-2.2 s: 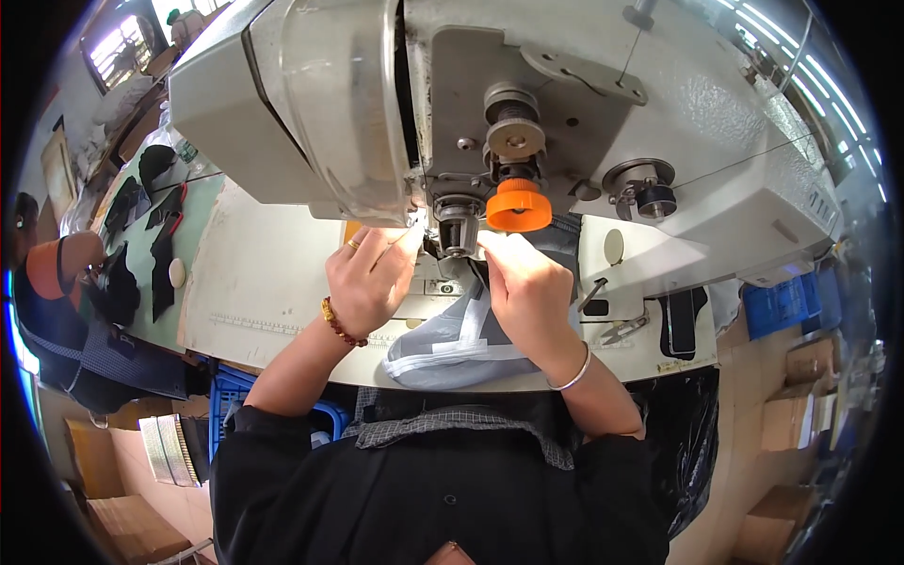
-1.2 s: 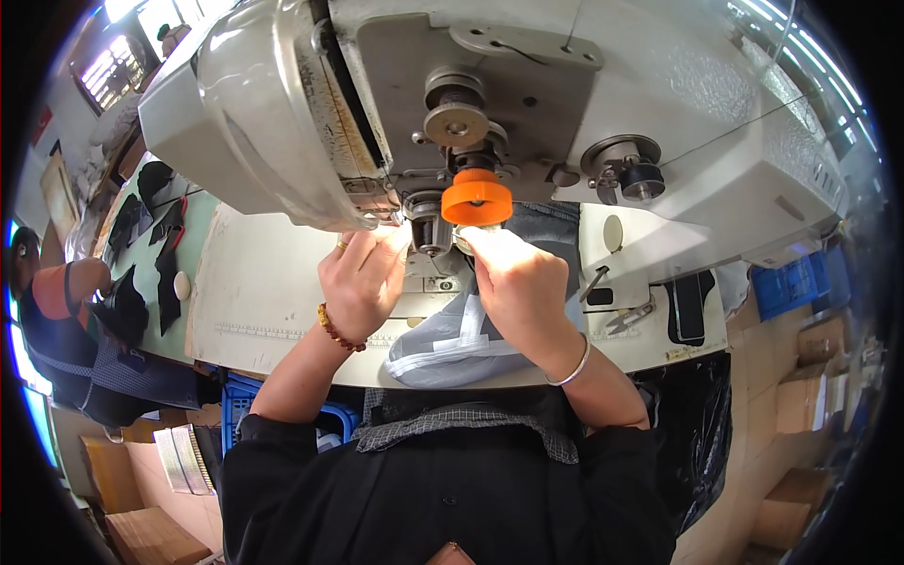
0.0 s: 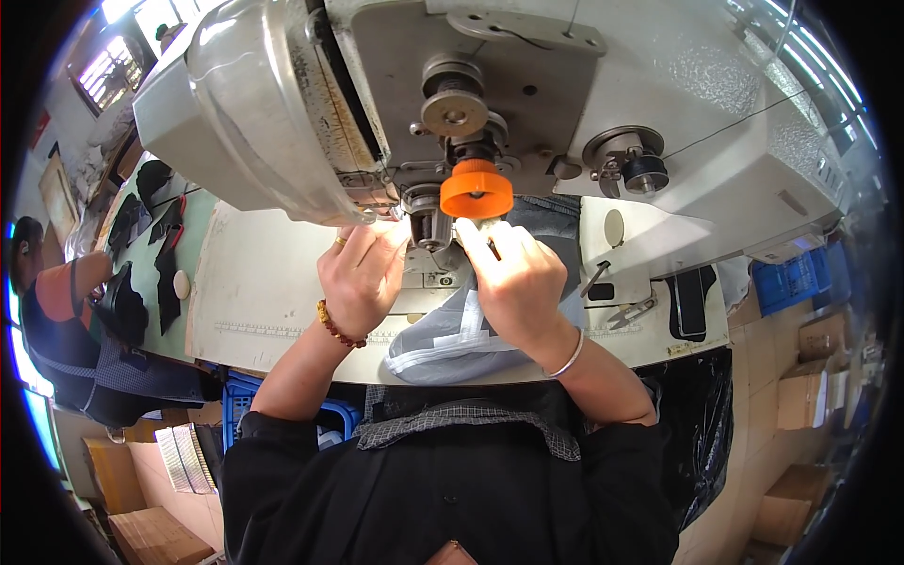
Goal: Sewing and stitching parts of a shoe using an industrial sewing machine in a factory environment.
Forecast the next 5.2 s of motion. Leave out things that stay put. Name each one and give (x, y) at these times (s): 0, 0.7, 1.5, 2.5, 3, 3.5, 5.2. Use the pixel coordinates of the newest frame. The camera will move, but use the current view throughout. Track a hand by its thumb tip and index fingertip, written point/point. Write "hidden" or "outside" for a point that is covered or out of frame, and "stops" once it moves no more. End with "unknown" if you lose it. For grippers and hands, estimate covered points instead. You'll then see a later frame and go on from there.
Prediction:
grey and black shoe upper with white tape: (477, 322) (502, 308) (493, 307) (506, 303) (506, 303) (506, 303) (501, 293)
left hand: (397, 239)/(405, 224) (398, 245)/(396, 248) (411, 275)/(411, 266) (428, 443)/(442, 446) (431, 441)/(444, 448) (428, 429)/(434, 416) unknown
right hand: (482, 253)/(462, 221) (496, 258)/(503, 219) (478, 251)/(486, 233) (531, 428)/(502, 433) (520, 434)/(491, 436) (486, 433)/(474, 423) (545, 314)/(563, 303)

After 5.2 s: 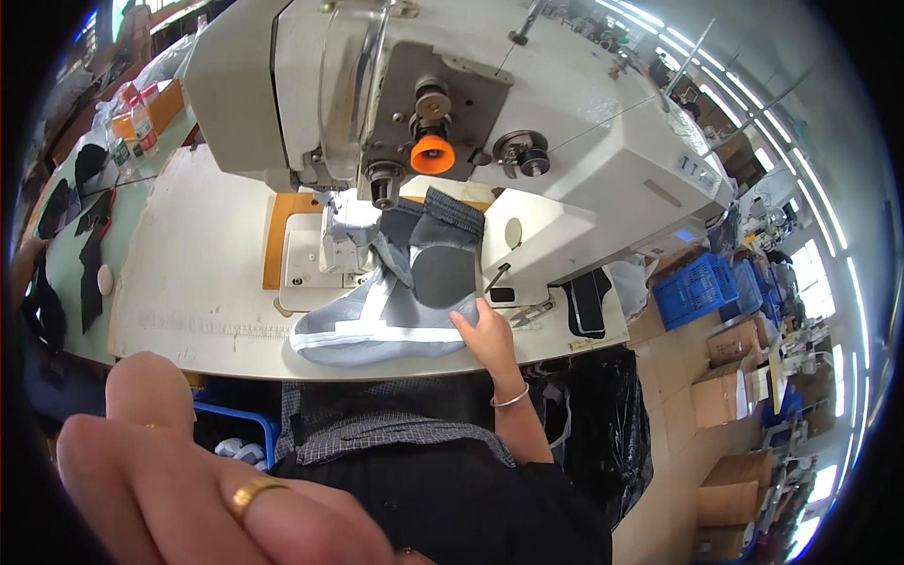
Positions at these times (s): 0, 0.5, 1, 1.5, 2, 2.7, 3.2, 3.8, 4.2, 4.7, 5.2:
grey and black shoe upper with white tape: (412, 294) (492, 371) (588, 447) (577, 433) hidden hidden hidden hidden hidden hidden hidden
right hand: (451, 317)/(468, 308) (528, 426)/(533, 420) (604, 477)/(604, 477) (701, 279)/(700, 270) (708, 149)/(696, 155) (734, 193)/(717, 184) (715, 227)/(707, 211) (690, 234)/(694, 223) (740, 172)/(710, 155) (728, 179)/(714, 166) (730, 202)/(713, 186)

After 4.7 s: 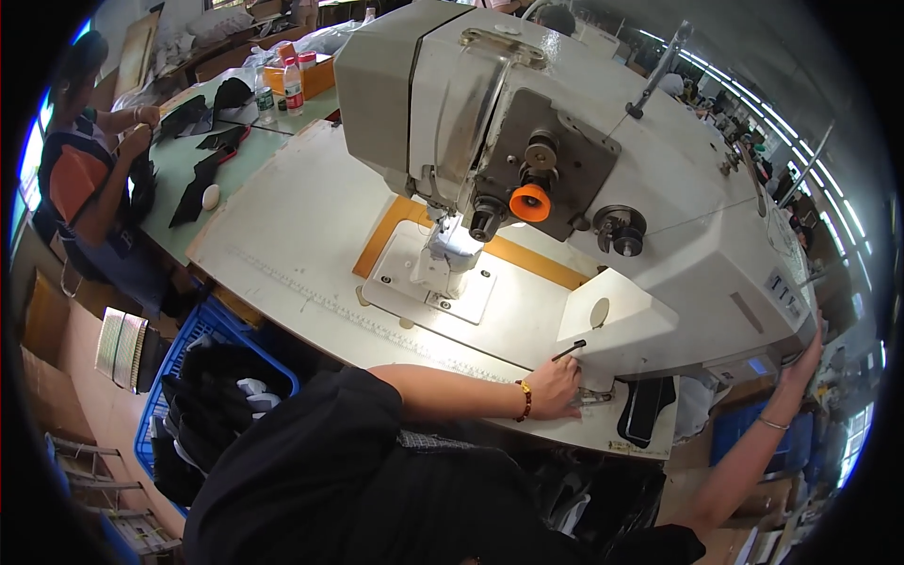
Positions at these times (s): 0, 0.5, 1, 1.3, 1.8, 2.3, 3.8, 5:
left hand: (577, 416)/(569, 378) (577, 414)/(570, 378) (578, 414)/(570, 379) (578, 414)/(569, 379) (580, 413)/(567, 386) (579, 412)/(568, 382) (428, 390)/(435, 383) (227, 320)/(228, 319)
right hand: (818, 317)/(809, 300) (813, 343)/(803, 322) (815, 340)/(809, 318) (816, 339)/(809, 315) (818, 336)/(810, 314) (818, 333)/(806, 311) (831, 332)/(819, 325) (827, 337)/(837, 328)

